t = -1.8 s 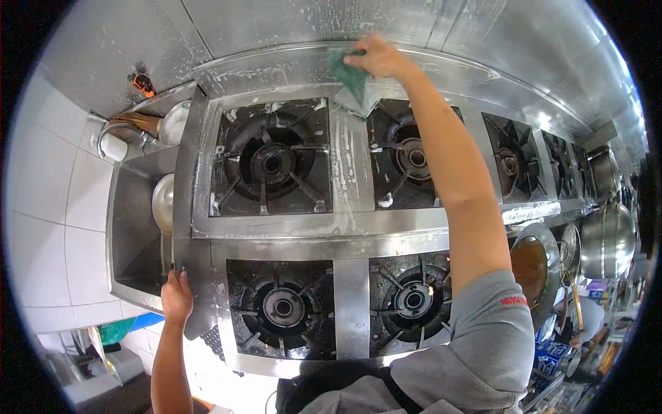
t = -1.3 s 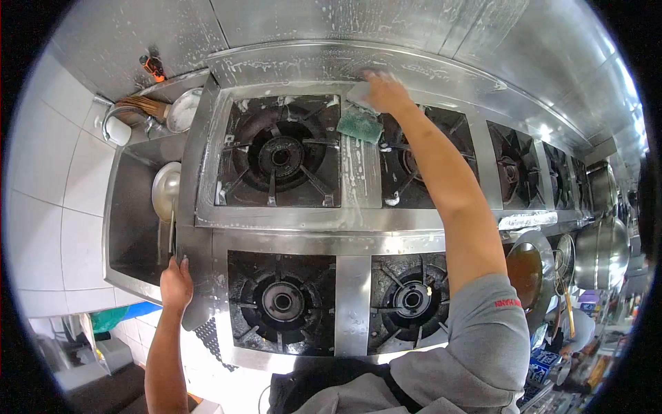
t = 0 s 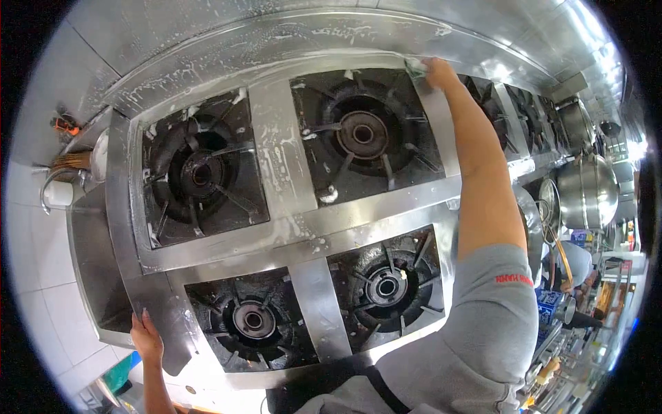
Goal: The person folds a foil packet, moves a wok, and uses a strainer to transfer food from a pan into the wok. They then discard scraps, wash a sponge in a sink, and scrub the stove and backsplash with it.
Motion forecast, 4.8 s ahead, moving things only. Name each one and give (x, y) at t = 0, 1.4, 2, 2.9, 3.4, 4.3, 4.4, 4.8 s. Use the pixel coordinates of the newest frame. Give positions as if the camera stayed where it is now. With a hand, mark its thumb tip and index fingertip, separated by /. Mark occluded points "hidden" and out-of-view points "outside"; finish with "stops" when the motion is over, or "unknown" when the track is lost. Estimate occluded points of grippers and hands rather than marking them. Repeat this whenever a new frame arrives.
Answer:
green scouring pad: (416, 69) (313, 225) (281, 144) (134, 214) (313, 229) (382, 217) (428, 203) (404, 210)
soapy grey cloth: (424, 66) (318, 240) (276, 146) (125, 225) (316, 241) (390, 230) (431, 214) (409, 217)
left hand: (144, 312)/(143, 312) (144, 315)/(142, 316) (143, 313)/(139, 311) (136, 301)/(138, 304) (163, 352)/(162, 355) stops
right hand: (421, 72)/(414, 60) (314, 241)/(310, 230) (282, 153)/(270, 139) (132, 218)/(134, 213) (312, 257)/(297, 232) (374, 231)/(386, 210) (417, 215)/(430, 200) (399, 220)/(407, 220)

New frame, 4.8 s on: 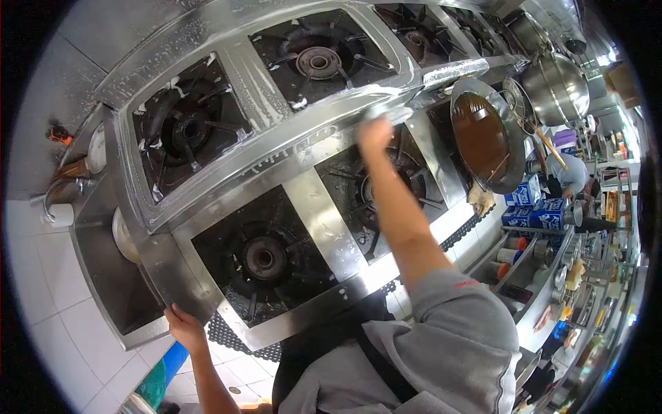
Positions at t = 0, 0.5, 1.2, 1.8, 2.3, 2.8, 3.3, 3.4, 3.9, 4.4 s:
green scouring pad: (372, 114) (290, 165) (404, 141) (393, 172) (424, 145) (431, 161) (350, 296) (309, 328) (349, 302) (349, 267)
soapy grey cloth: (376, 113) (295, 164) (410, 139) (394, 170) (429, 144) (435, 160) (356, 296) (315, 327) (356, 298) (358, 262)
left hand: (174, 305)/(177, 310) (176, 304)/(179, 311) (174, 306)/(178, 312) (175, 306)/(177, 310) (175, 305)/(177, 309) (175, 304)/(175, 307) (178, 308)/(176, 309) (177, 308)/(175, 309) (167, 297)/(167, 299) (167, 296)/(165, 299)
right hand: (369, 118)/(377, 118) (297, 173)/(289, 163) (416, 147)/(412, 134) (395, 180)/(394, 178) (434, 152)/(428, 138) (437, 168)/(435, 159) (350, 305)/(348, 294) (315, 335)/(304, 328) (357, 306)/(346, 297) (351, 264)/(346, 254)

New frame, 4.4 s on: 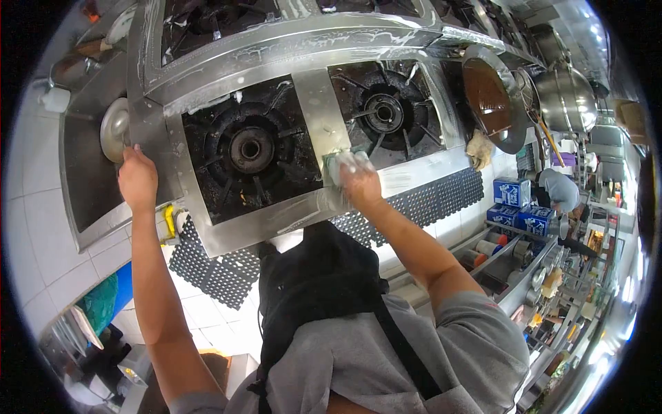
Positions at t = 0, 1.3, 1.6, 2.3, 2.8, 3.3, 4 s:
green scouring pad: (340, 167) (349, 143) (335, 148) (316, 131) (333, 158) (337, 187) (333, 114)
soapy grey cloth: (351, 164) (356, 138) (341, 143) (320, 127) (337, 153) (343, 179) (342, 110)
right hand: (343, 164)/(341, 152) (356, 142)/(358, 142) (332, 158)/(325, 138) (327, 142)/(316, 124) (339, 169)/(321, 154) (341, 189)/(329, 170) (351, 124)/(341, 105)

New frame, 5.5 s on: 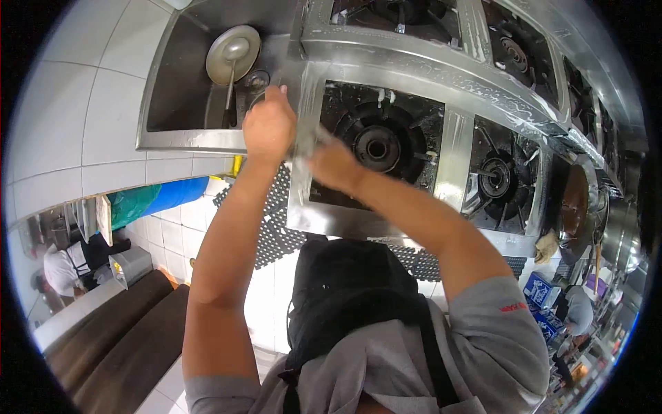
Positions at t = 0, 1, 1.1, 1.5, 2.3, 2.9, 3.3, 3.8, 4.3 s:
green scouring pad: (313, 143) (307, 226) (291, 210) (297, 197) (293, 197) (291, 212) (328, 216) (353, 197) (311, 168)
soapy grey cloth: (321, 139) (317, 225) (299, 207) (303, 195) (297, 192) (299, 210) (336, 216) (360, 197) (320, 167)
left hand: (285, 88)/(277, 100) (282, 113)/(277, 102) (282, 112)/(277, 102) (278, 98)/(279, 99) (276, 101)/(279, 100) (278, 102)/(280, 97) (286, 107)/(278, 96) (290, 110)/(280, 100) (286, 103)/(277, 102)
right hand: (311, 160)/(304, 151) (315, 239)/(306, 222) (296, 218)/(293, 203) (294, 207)/(294, 199) (290, 202)/(291, 196) (293, 218)/(291, 209) (333, 222)/(336, 216) (345, 209)/(352, 199) (305, 178)/(305, 170)

